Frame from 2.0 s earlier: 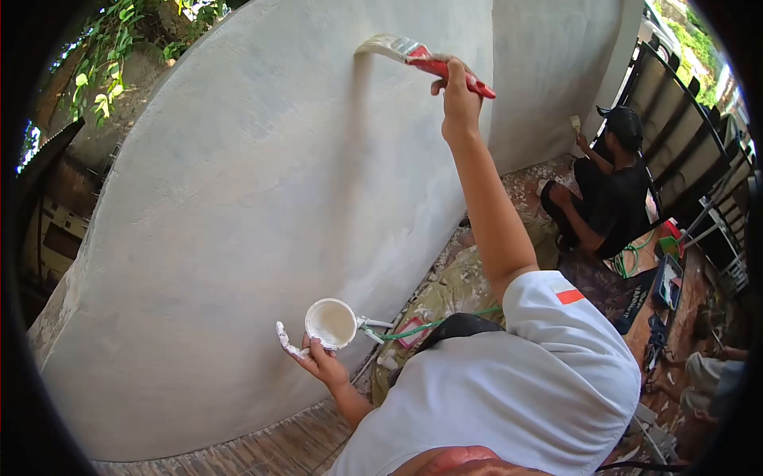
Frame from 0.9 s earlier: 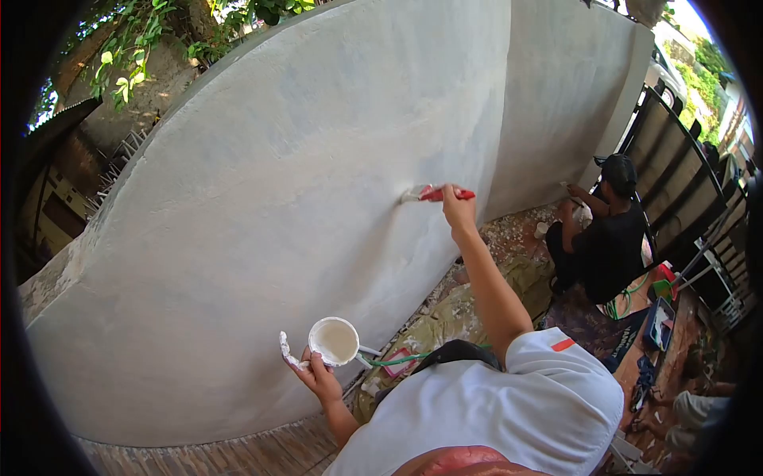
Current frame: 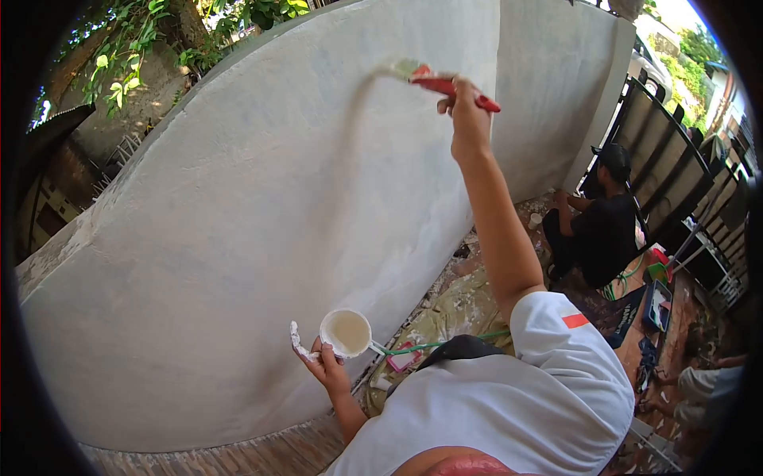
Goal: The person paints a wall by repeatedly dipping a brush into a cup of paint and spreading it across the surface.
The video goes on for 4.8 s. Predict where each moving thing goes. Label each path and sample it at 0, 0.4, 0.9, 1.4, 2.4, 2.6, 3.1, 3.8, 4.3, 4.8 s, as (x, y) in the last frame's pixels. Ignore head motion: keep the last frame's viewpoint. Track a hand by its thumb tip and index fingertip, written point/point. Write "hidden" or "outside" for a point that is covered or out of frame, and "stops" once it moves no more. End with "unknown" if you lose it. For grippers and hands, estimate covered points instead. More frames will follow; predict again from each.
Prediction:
red-handled paintbrush: (432, 81) (394, 213) (422, 277) (211, 181) (245, 129) (299, 78) (314, 243) (314, 199) (303, 101) (373, 230)
white plastic paint cup: (346, 333) (308, 371) (303, 392) (293, 398) (285, 406) (284, 411) (288, 403) stops
left hand: (327, 345)/(295, 329) (290, 380)/(262, 362) (283, 397)/(261, 373) (275, 403)/(249, 383) (269, 411)/(241, 390) (268, 416)/(242, 396) (272, 409)/(245, 387) (277, 404)/(251, 383) stops
right hand: (457, 89)/(443, 92) (414, 210)/(404, 210) (442, 280)/(433, 276) (240, 186)/(239, 191) (268, 135)/(265, 133) (313, 80)/(316, 78) (338, 250)/(333, 249) (338, 205)/(331, 203) (339, 116)/(313, 116) (389, 222)/(378, 226)

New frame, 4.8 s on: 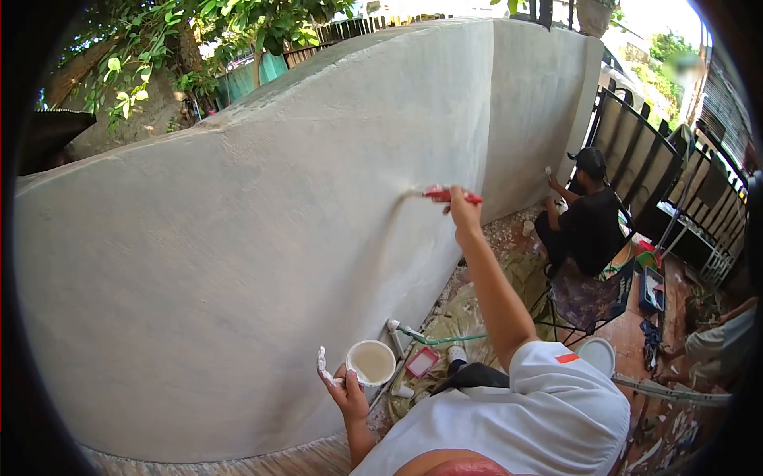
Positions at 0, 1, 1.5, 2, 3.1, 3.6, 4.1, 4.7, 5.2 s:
red-handled paintbrush: (438, 195) (511, 240) (553, 217) (569, 226) (518, 287) (515, 288) (517, 285) (519, 284) (512, 286)
white plastic paint cup: (371, 364) (402, 339) (457, 278) (467, 261) (426, 314) (420, 316) stops
left hand: (352, 373)/(322, 353) (381, 342)/(383, 333) (435, 285)/(415, 273) (453, 255)/(448, 253) (405, 313)/(407, 306) (401, 317)/(404, 311) (404, 314)/(405, 306) (404, 314)/(406, 307) (397, 316)/(397, 308)
right hand: (451, 187)/(441, 192) (522, 238)/(514, 240) (562, 215)/(554, 222) (576, 223)/(568, 229) (530, 283)/(520, 292) stops

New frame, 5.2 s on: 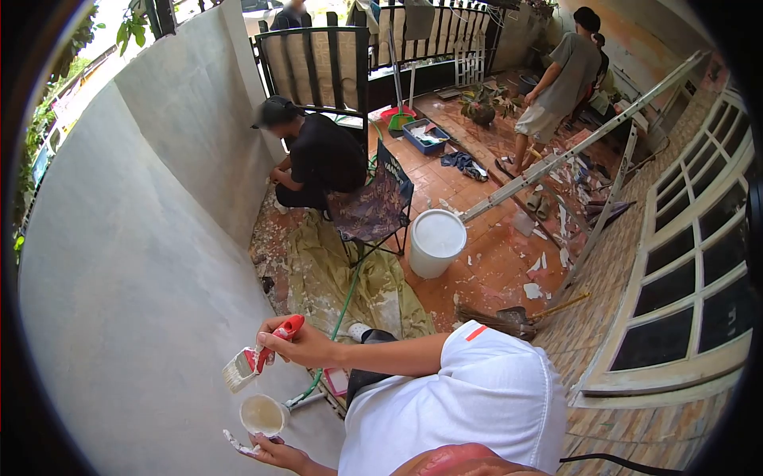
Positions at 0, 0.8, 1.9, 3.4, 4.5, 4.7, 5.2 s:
red-handled paintbrush: (260, 357) (265, 360) hidden (227, 238) (176, 308) (179, 309) (180, 288)
white plastic paint cup: (263, 416) (265, 419) (264, 421) (232, 344) (199, 363) (202, 359) (197, 330)
left hand: (253, 437)/(247, 429) (256, 439)/(250, 430) (255, 440)/(247, 433) (222, 363)/(215, 362) (202, 384)/(187, 408) (204, 380)/(187, 403) (199, 348)/(178, 365)

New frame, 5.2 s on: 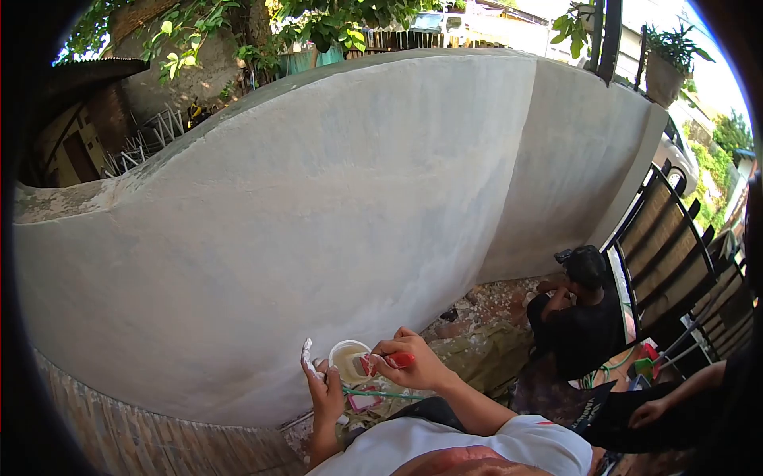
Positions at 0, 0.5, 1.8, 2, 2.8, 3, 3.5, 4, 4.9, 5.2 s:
red-handled paintbrush: (374, 363) (378, 361) (323, 352) (295, 369) (272, 390) (238, 393) (205, 436) outside (210, 452) (220, 437)
white plastic paint cup: (351, 362) (360, 362) (282, 365) (274, 368) (274, 387) (270, 397) (264, 420) (282, 465) (224, 443) (238, 430)
left hand: (334, 370)/(310, 348) (348, 372)/(322, 348) (267, 373)/(240, 352) (263, 373)/(236, 348) (261, 387)/(253, 364) (252, 398)/(248, 382) (241, 430)/(239, 425) outside (213, 451)/(212, 447) (226, 437)/(225, 433)
right hand: (377, 362)/(378, 360) (378, 362)/(377, 359) (342, 331)/(341, 344) (304, 362)/(310, 364) (268, 386)/(270, 381) (248, 392)/(249, 387) (225, 434)/(232, 437) outside (306, 388)/(314, 395) (238, 436)/(240, 414)

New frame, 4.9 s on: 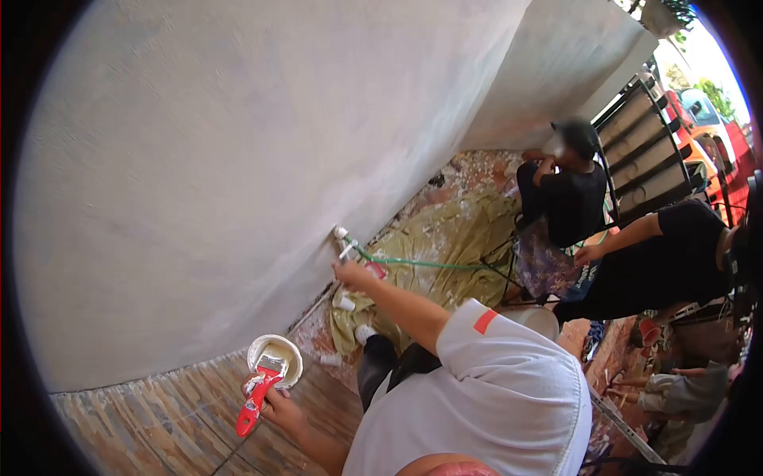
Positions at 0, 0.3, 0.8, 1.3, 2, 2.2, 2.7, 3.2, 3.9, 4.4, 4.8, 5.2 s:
red-handled paintbrush: (261, 386) (270, 353) (380, 276) (467, 176) (462, 148) (492, 52) (445, 114) outside outside (479, 33) (475, 4) (500, 8)
white plastic paint cup: (274, 362) (291, 333) (410, 229) (419, 207) (395, 206) (374, 214) (343, 243) (358, 219) (367, 220) (374, 225) (384, 220) (383, 217)
left hand: (263, 382)/(261, 376) (278, 350)/(276, 345) (394, 251)/(381, 243) (412, 216)/(386, 202) (376, 220)/(357, 204) (357, 230)/(337, 216) (327, 263)/(303, 254) (343, 240)/(319, 233) (355, 241)/(327, 236) (364, 242)/(335, 239) (371, 237)/(345, 230) (370, 235)/(347, 226)
right hand: (332, 261)/(339, 270) (312, 333)/(303, 298) (390, 276)/(393, 256) (466, 181)/(470, 181) (484, 133)/(480, 141) (522, 63)/(513, 64) (458, 108)/(458, 115) outside/(510, 5) outside (489, 29)/(489, 37) (487, 10)/(488, 22) (509, 7)/(510, 15)

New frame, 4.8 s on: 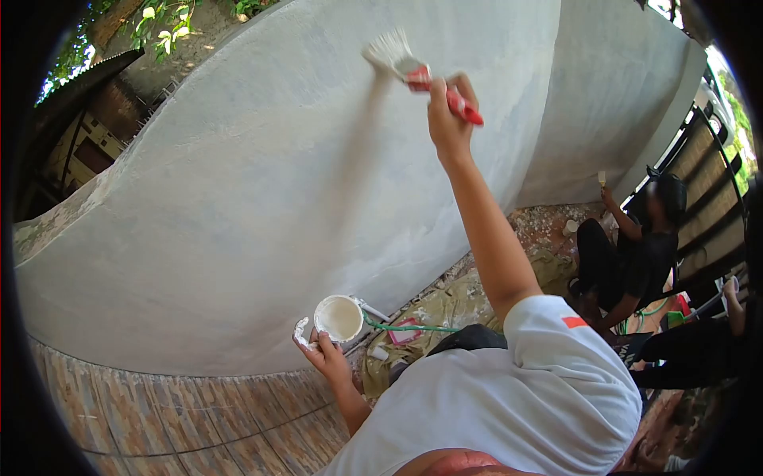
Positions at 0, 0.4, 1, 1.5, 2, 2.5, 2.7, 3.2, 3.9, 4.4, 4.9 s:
red-handled paintbrush: (420, 79) (454, 73) (461, 158) (402, 109) (410, 33) (436, 184) (481, 48) (472, 146) (468, 154) (424, 288) (335, 338)
white plastic paint cup: (339, 319) (339, 317) (340, 319) (346, 313) (344, 314) (344, 318) (341, 317) (347, 315) (353, 319) (381, 335) (369, 368)
left hand: (321, 333)/(303, 323) (321, 331)/(305, 320) (323, 333)/(308, 321) (327, 326)/(312, 313) (325, 328)/(308, 318) (325, 331)/(309, 319) (323, 332)/(307, 320) (328, 328)/(307, 315) (331, 328)/(318, 311) (359, 331)/(359, 304) (356, 356)/(351, 323)
right hand: (438, 82)/(443, 97) (467, 68)/(471, 79) (470, 148)/(473, 159) (421, 111)/(429, 127) (438, 36)/(443, 53) (446, 168)/(452, 178) (495, 47)/(498, 57) (484, 138)/(487, 149) (474, 153)/(478, 165) (429, 283)/(439, 293) (339, 334)/(348, 341)

